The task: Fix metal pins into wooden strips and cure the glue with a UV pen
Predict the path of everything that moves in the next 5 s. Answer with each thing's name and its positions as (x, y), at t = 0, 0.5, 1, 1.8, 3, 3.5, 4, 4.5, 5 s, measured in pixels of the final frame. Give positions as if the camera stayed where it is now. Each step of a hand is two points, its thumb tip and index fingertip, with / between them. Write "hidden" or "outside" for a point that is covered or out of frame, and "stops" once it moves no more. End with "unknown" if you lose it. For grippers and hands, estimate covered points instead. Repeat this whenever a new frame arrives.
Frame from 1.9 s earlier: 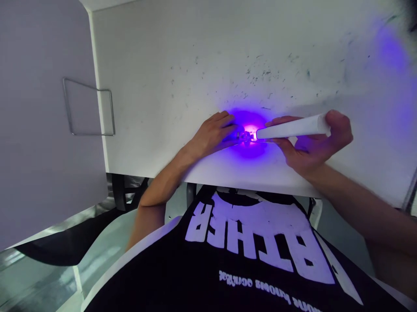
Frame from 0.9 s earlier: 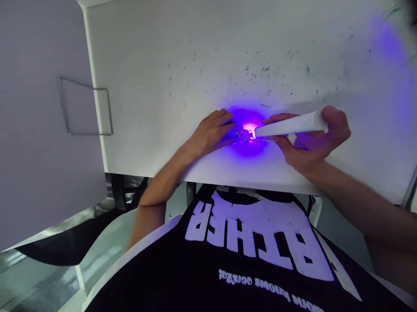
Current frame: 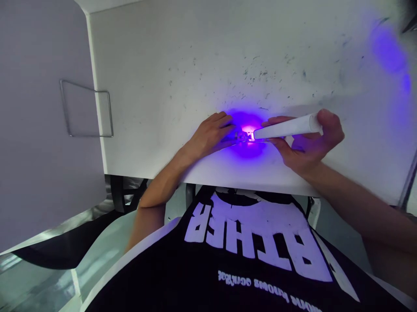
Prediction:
white UV pen: (288, 128) (284, 129) (273, 129) (270, 127) (275, 118) (265, 119) (261, 121) hidden hidden
left hand: (239, 142)/(236, 133) (239, 141)/(239, 132) (238, 144)/(236, 135) (239, 143)/(238, 134) (238, 137)/(236, 127) (232, 128)/(227, 129) (231, 132)/(224, 132) unknown
right hand: (263, 144)/(322, 119) (263, 146)/(309, 122) (264, 145)/(293, 123) (268, 144)/(271, 124) (268, 134)/(271, 113) (262, 131)/(265, 111) (259, 132)/(270, 106) unknown

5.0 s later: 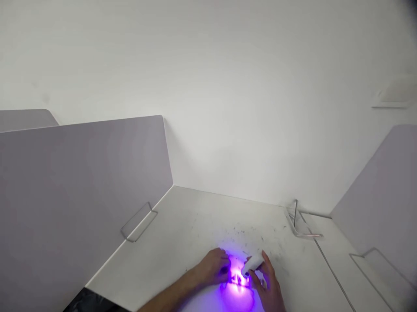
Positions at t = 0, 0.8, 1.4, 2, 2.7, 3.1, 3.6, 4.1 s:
left hand: (230, 279)/(224, 274) (238, 276)/(239, 273) (241, 288)/(239, 281) stops

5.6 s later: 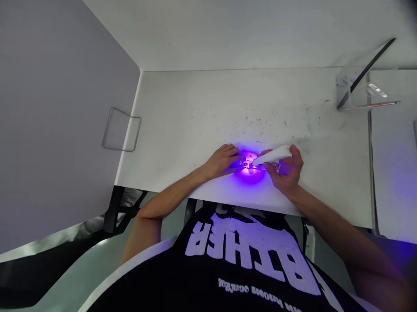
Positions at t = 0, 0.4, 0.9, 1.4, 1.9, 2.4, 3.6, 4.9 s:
white UV pen: (273, 155) (273, 155) (272, 156) (271, 156) (271, 157) (271, 156) (270, 159) (271, 164)
right hand: (262, 168)/(291, 150) (261, 168)/(291, 149) (261, 167)/(290, 149) (261, 167)/(290, 150) (260, 168)/(289, 149) (260, 168)/(290, 149) (258, 171)/(285, 157) (258, 172)/(288, 165)

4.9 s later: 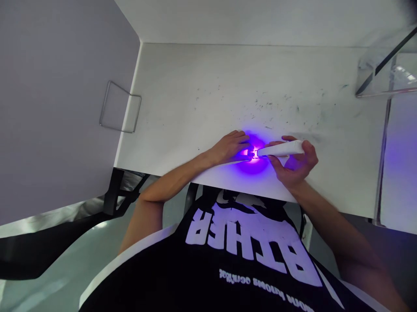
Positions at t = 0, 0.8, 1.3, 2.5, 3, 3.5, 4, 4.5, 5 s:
right hand: (264, 159)/(301, 149) (262, 160)/(298, 147) (264, 160)/(304, 141) (263, 159)/(299, 141) stops

